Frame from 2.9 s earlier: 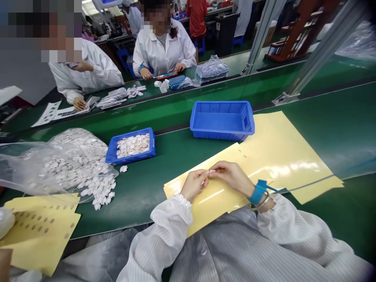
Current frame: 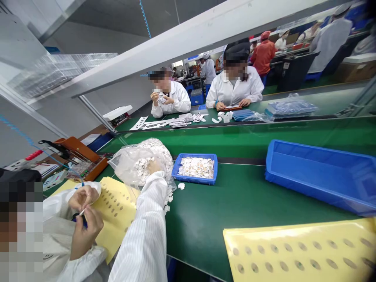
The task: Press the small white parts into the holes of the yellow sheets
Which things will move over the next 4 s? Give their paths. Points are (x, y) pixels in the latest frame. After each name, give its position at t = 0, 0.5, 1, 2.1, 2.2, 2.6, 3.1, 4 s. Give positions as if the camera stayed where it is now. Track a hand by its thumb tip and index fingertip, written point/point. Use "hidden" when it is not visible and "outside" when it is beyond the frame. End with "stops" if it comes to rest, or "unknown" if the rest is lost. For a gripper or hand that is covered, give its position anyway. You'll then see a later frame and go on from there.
handful of small white parts: hidden (142, 168) (204, 190) (226, 198) stops
left hand: (83, 211)/(99, 205) (151, 165)/(153, 170) (209, 192)/(204, 186) (246, 211)/(245, 211) (249, 212)/(248, 208) (251, 211)/(251, 214) (269, 231)/(270, 237) (268, 231)/(269, 235)

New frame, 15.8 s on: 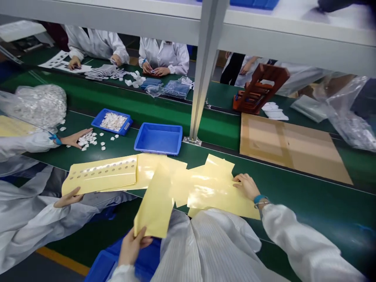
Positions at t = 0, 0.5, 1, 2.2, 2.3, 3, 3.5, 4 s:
stack of yellow sheets with round dots: (101, 175) (101, 175) (101, 175) (154, 187) (154, 187) (154, 181) (152, 180) (154, 184)
pile of blank yellow sheets: (217, 188) (221, 196) (214, 197) (260, 198) stops
narrow blank yellow sheet: (182, 195) (194, 201) (202, 194) hidden hidden hidden hidden hidden
large blank yellow sheet: (156, 168) (156, 168) (156, 168) (194, 189) (197, 194) (229, 198) (260, 194) (262, 193)
glossy yellow sheet: hidden hidden hidden hidden hidden (200, 206) (200, 206) (205, 195)
right hand: (233, 183)/(235, 183) (236, 153)/(236, 152) (208, 172)/(205, 162) (207, 192)/(205, 175) (197, 192)/(193, 170) (221, 186)/(220, 183) (263, 185)/(265, 179) (203, 184)/(202, 170)

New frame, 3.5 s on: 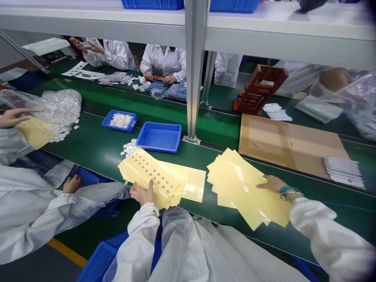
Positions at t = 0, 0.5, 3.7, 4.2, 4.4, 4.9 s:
stack of yellow sheets with round dots: (153, 178) (154, 181) (193, 195) (170, 176) stops
handful of small white parts: (130, 147) (130, 147) (130, 147) (137, 150) (137, 155) (137, 155)
left hand: (153, 181)/(137, 182) (160, 193)/(161, 197) (142, 168)/(135, 159) (142, 151)/(143, 143) (141, 154)/(142, 147) (141, 155)/(143, 147)
right hand: (261, 185)/(263, 179) (200, 181)/(199, 167) (204, 187)/(203, 174) unknown

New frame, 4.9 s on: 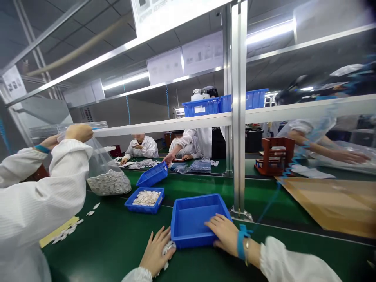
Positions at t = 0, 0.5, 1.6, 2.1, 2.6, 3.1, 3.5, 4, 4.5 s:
handful of small white parts: (167, 249) (199, 269) (242, 240) (238, 244) stops
large empty blue tray: (200, 220) (218, 225) (323, 228) stops
small white plastic part: hidden hidden hidden hidden (220, 257) (218, 259) (221, 256) outside outside
left hand: (175, 248)/(177, 232) (205, 268)/(206, 252) (239, 242)/(232, 231) outside (226, 273)/(225, 270) (227, 269)/(227, 269) (227, 267)/(229, 272) outside outside
right hand: (216, 244)/(206, 226) (238, 251)/(234, 251) outside outside outside outside outside outside outside

